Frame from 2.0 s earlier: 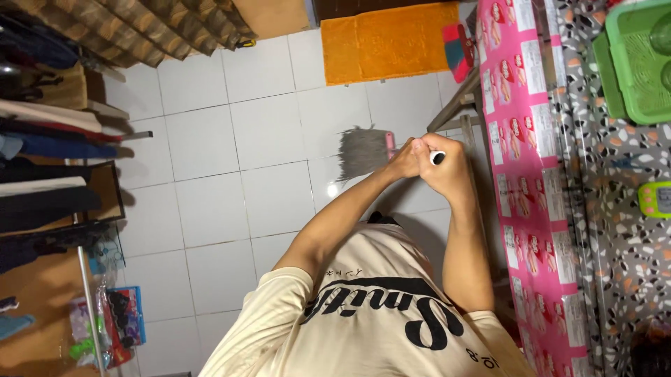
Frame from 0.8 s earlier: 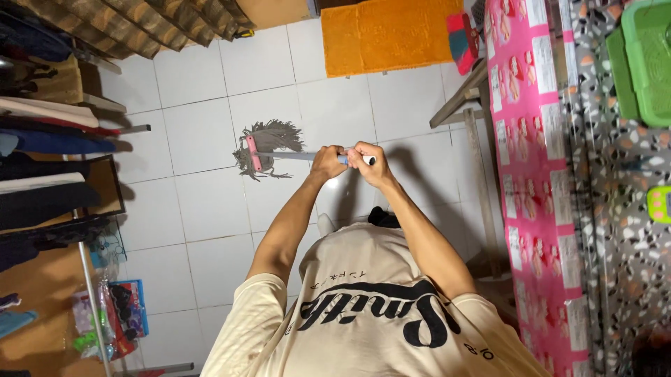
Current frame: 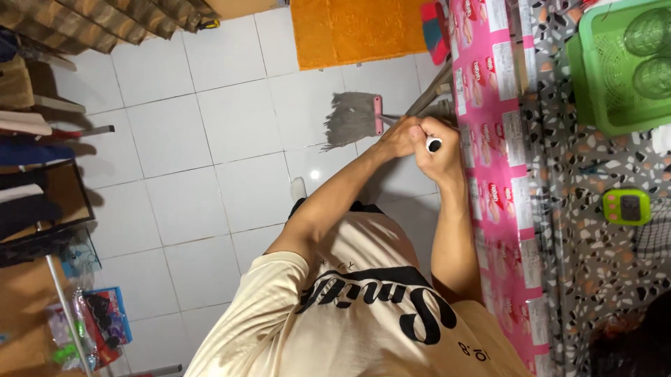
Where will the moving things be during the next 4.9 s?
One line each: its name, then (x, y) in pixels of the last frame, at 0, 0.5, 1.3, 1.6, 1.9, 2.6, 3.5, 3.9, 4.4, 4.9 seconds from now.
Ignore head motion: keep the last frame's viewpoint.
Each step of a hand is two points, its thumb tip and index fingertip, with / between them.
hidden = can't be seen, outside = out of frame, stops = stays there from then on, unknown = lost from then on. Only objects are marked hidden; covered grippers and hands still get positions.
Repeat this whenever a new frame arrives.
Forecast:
gray string mop with pink clamp: (377, 115) (308, 105) (204, 98) (269, 133) (362, 191) (293, 168) (172, 105) (245, 155) (263, 174) (160, 117)
left hand: (431, 143)/(426, 137) (390, 150)/(395, 137) (304, 152)/(304, 143) (356, 188)/(358, 178) (414, 229)/(415, 222) (353, 222)/(354, 222) (273, 163)/(271, 156) (318, 197)/(320, 190) (328, 208)/(327, 203) (262, 168)/(265, 166)
right hand: (412, 127)/(423, 138) (381, 126)/(385, 138) (289, 145)/(290, 159) (350, 192)/(348, 198) (406, 237)/(406, 253) (350, 228)/(347, 235) (246, 162)/(246, 173) (279, 193)/(283, 209) (296, 216)/(303, 225) (236, 166)/(243, 178)

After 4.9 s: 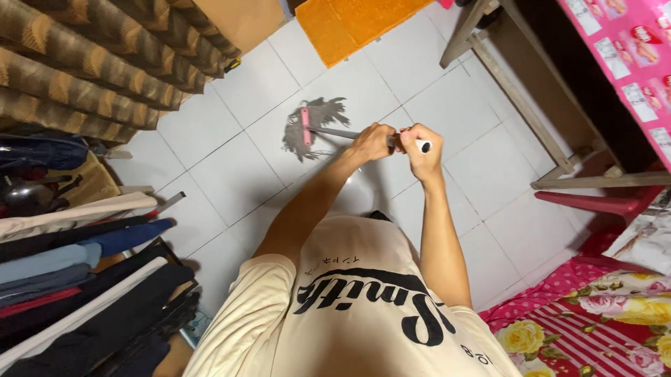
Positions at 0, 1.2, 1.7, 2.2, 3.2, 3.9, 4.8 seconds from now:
gray string mop with pink clamp: (306, 127) (331, 143) (352, 153) (265, 142) (269, 136) (299, 166) (205, 193)
left hand: (396, 147)/(396, 145) (405, 167)/(403, 162) (420, 181)/(415, 178) (354, 163)/(362, 166) (366, 142)/(359, 140) (382, 170)/(384, 169) (308, 172)/(309, 166)
right hand: (403, 132)/(405, 145) (381, 163)/(391, 176) (410, 174)/(414, 184) (353, 158)/(357, 167) (341, 131)/(353, 146) (369, 162)/(374, 172) (299, 158)/(308, 171)

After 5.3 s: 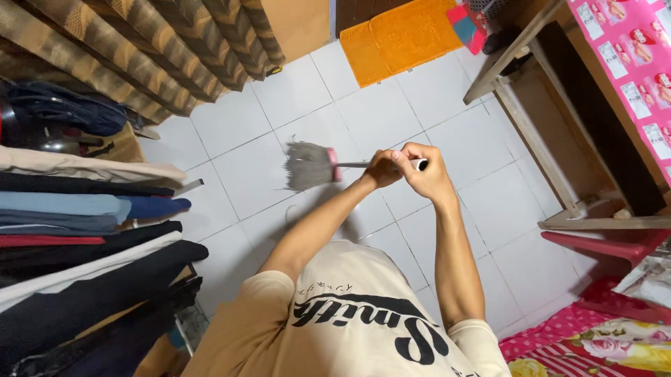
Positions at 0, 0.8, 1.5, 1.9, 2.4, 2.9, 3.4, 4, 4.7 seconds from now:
gray string mop with pink clamp: (333, 164) (316, 197) (213, 222) (254, 218) (395, 221) (350, 237) (270, 242) (358, 232) (381, 269)
left hand: (406, 168)/(405, 165) (396, 208)/(397, 205) (312, 222)/(315, 223) (355, 223)/(358, 218) (456, 226)/(450, 223) (429, 244)/(433, 242) (355, 223)/(358, 221) (427, 226)/(424, 222) (448, 267)/(448, 262)
right hand: (394, 153)/(404, 167) (393, 201)/(397, 209) (308, 221)/(313, 230) (360, 215)/(362, 226) (447, 227)/(452, 240) (442, 242)/(442, 249) (367, 217)/(367, 223) (436, 228)/(450, 246) (460, 281)/(466, 293)

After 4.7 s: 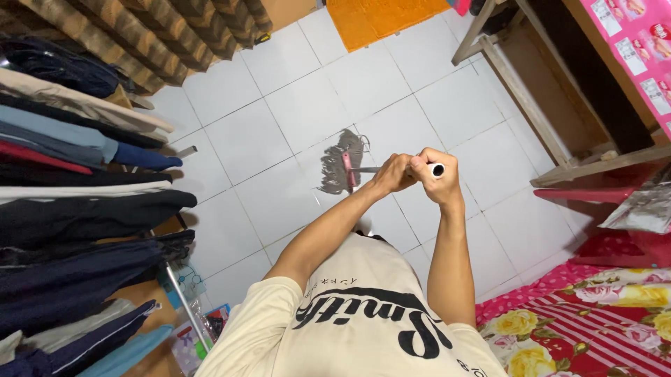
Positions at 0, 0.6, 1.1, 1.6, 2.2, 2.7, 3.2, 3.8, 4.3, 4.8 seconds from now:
gray string mop with pink clamp: (349, 171) (243, 215) (249, 230) (361, 215) (374, 237) (271, 287) (244, 305) (344, 277) (335, 283) (275, 319)
left hand: (416, 173)/(417, 169) (337, 205)/(340, 202) (344, 209)/(344, 209) (431, 203)/(427, 199) (442, 220)/(437, 217) (358, 252)/(359, 248) (335, 253)/(336, 256) (400, 237)/(396, 236) (404, 255)/(400, 252) (369, 284)/(375, 278)
right hand: (414, 157)/(422, 172) (334, 197)/(340, 209) (340, 206)/(347, 219) (417, 214)/(435, 226) (439, 228)/(447, 239) (355, 260)/(362, 267) (329, 271)/(340, 280) (367, 267)/(387, 279) (385, 279)/(397, 290) (365, 293)/(373, 300)

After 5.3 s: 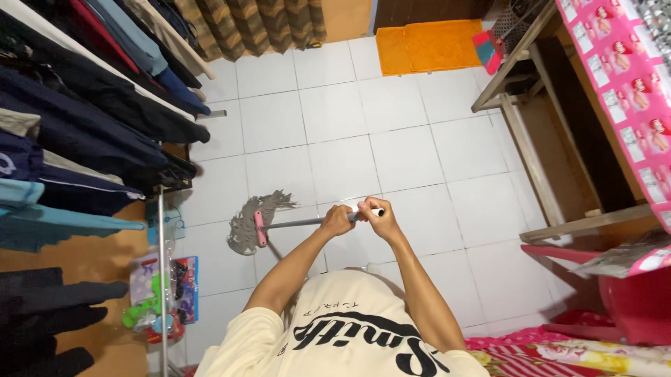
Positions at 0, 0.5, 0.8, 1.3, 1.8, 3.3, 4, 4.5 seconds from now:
gray string mop with pink clamp: (260, 228) (355, 223) (399, 218) (330, 250) (228, 288) (404, 305) (254, 329) (261, 332)
left hand: (352, 222)/(354, 219) (422, 218)/(421, 215) (451, 218)/(447, 212) (410, 248)/(413, 244) (336, 281)/(339, 276) (476, 303)/(473, 301) (346, 312)/(346, 308) (353, 314)/(352, 311)
right hand: (358, 203)/(364, 217) (427, 204)/(435, 219) (451, 204)/(457, 218) (414, 241)/(418, 251) (341, 280)/(344, 290) (491, 316)/(496, 325) (347, 322)/(351, 327) (353, 330)/(359, 339)

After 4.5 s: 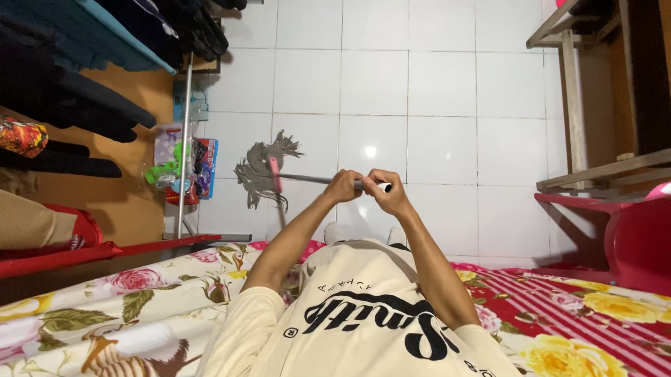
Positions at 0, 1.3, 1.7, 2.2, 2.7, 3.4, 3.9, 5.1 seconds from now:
gray string mop with pink clamp: (276, 175) (446, 191) (375, 178) (364, 164) (521, 186) (559, 190) (428, 174) (592, 181)
left hand: (361, 188)/(360, 186) (502, 203)/(506, 200) (446, 186)/(452, 185) (440, 181)/(441, 180) (562, 198)/(570, 191) (601, 203)/(600, 196) (503, 187)/(506, 185) (621, 190)/(616, 186)
right hand: (364, 178)/(367, 190) (528, 189)/(528, 200) (469, 171)/(467, 180) (467, 169)/(464, 179) (615, 180)/(615, 193) (624, 184)/(621, 193) (541, 167)/(534, 180) (664, 169)/(666, 185)

